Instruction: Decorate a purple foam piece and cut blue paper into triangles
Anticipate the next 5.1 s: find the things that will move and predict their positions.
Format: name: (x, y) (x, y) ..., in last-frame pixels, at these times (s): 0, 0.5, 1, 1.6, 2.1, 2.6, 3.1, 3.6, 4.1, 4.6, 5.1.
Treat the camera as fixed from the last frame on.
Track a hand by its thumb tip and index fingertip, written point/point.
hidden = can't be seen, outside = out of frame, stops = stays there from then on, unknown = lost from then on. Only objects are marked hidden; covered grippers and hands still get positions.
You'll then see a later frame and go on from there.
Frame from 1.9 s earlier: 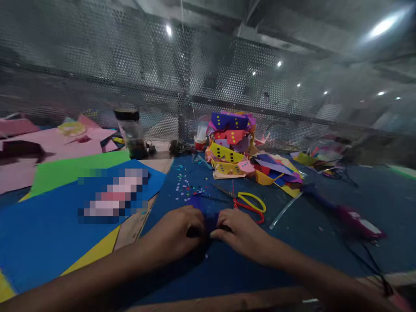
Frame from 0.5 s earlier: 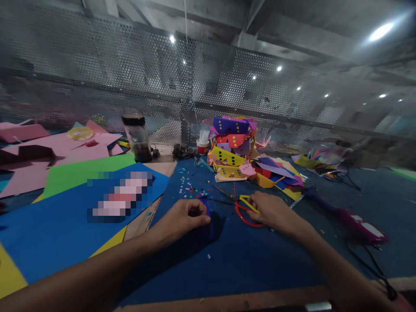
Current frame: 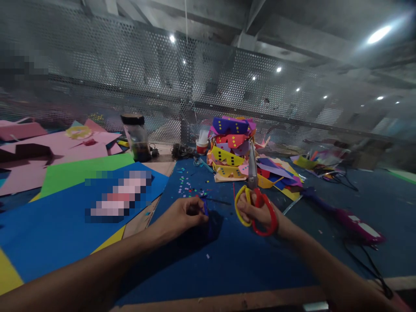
scissors with red and yellow handles: (254, 192) (234, 213) (231, 203) (230, 208) (222, 216) (216, 222) (218, 219) (227, 204) (231, 212) (235, 212) (235, 208)
left hand: (211, 220)/(205, 216) (213, 219)/(202, 217) (210, 225)/(206, 234) (207, 239)/(208, 244) (208, 238)/(208, 244) (204, 241)/(209, 231) (210, 231)/(210, 233) (213, 218)/(208, 220) (212, 218)/(207, 215) stops
right hand: (238, 202)/(246, 212) (213, 228)/(224, 238) (223, 208)/(232, 214) (221, 213)/(233, 216) (216, 238)/(218, 230) (211, 233)/(218, 232) (211, 231)/(214, 228) (216, 213)/(222, 226) (214, 217)/(220, 235) (213, 218)/(221, 238) (219, 211)/(222, 231)

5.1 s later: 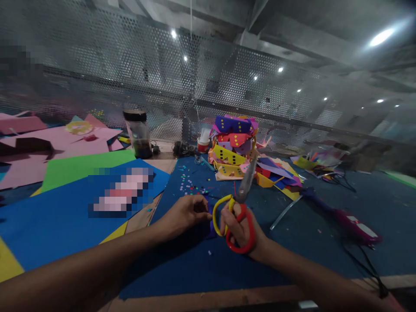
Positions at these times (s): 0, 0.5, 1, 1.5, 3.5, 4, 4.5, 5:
scissors with red and yellow handles: (238, 205) (231, 210) (236, 207) (225, 216) (223, 214) (223, 216) (227, 212) (237, 207)
right hand: (223, 208)/(225, 228) (217, 211)/(223, 228) (214, 216)/(219, 235) (209, 222)/(216, 240) (208, 223)/(214, 244) (205, 227)/(211, 244) (212, 220)/(217, 241) (213, 222)/(218, 241)

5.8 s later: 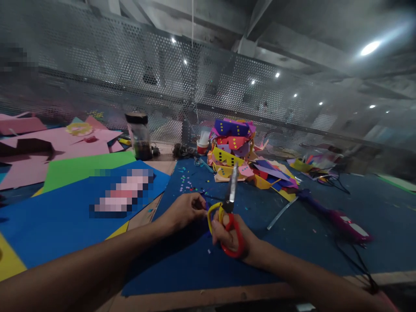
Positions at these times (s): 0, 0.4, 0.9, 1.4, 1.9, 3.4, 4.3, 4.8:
scissors with red and yellow handles: (228, 212) (224, 211) (232, 207) (236, 205) (249, 193) stops
purple foam piece: (208, 212) (209, 212) (210, 216) (210, 216) (211, 215) (208, 198) (204, 197) (212, 213)
left hand: (210, 214)/(206, 207) (209, 214)/(206, 207) (210, 213)/(207, 207) (210, 214)/(206, 207) (210, 215)/(208, 210) (196, 191)/(196, 184) (205, 199)/(204, 201) (211, 217)/(212, 211)
right hand: (211, 223)/(215, 242) (211, 221)/(216, 240) (211, 222)/(216, 241) (213, 219)/(219, 239) (238, 198)/(251, 203) (218, 216)/(222, 214) (218, 224)/(217, 215) (225, 213)/(217, 208)

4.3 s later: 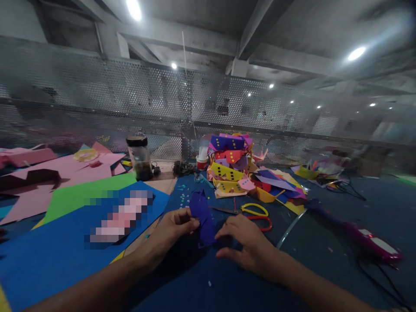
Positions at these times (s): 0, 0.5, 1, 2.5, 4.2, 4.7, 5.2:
purple foam piece: (202, 219) (210, 238) (211, 218) (214, 213) (216, 236) (221, 252) (221, 255)
left hand: (203, 222)/(202, 224) (209, 244)/(211, 236) (207, 233)/(208, 217) (199, 217)/(200, 212) (201, 230)/(205, 235) (218, 232)/(215, 240) (214, 234)/(214, 240)
right hand: (218, 251)/(217, 239) (224, 237)/(215, 232) (228, 222)/(224, 221) (237, 202)/(231, 202) (222, 224)/(220, 221) (222, 232)/(220, 230) (222, 231)/(220, 231)

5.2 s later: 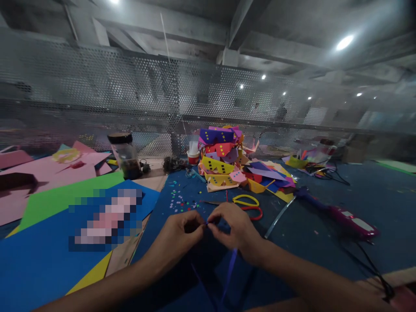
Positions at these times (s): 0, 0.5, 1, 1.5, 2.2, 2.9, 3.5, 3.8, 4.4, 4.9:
purple foam piece: (211, 247) (210, 249) (210, 250) (210, 252) (210, 253) (210, 256) (210, 254) (210, 251) (215, 253) (213, 250)
left hand: (204, 228)/(204, 233) (203, 230)/(204, 236) (203, 231)/(205, 236) (203, 231)/(205, 236) (204, 228)/(203, 234) (207, 228)/(208, 235) (207, 225)/(207, 229) (207, 225)/(203, 225) (209, 229)/(204, 237) (207, 228)/(203, 236)

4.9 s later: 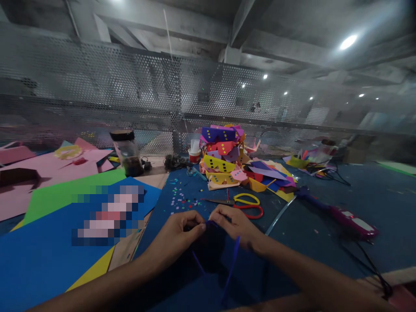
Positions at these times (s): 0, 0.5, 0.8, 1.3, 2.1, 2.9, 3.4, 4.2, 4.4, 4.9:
purple foam piece: (214, 247) (216, 253) (218, 254) (214, 250) (211, 254) (210, 258) (204, 241) (201, 240) (206, 236) (207, 217)
left hand: (209, 225)/(204, 233) (208, 232)/(205, 238) (208, 232)/(205, 238) (209, 225)/(205, 233) (213, 226)/(207, 236) (213, 225)/(205, 238) (205, 212)/(200, 222) (198, 207)/(198, 205) (211, 238)/(206, 231) (203, 225)/(206, 226)
right hand: (211, 215)/(211, 225) (209, 226)/(209, 230) (209, 225)/(210, 229) (210, 221)/(213, 227) (209, 224)/(213, 230) (208, 231)/(210, 234) (220, 221)/(210, 215) (213, 226)/(210, 227) (212, 228)/(210, 227) (211, 225)/(211, 220)

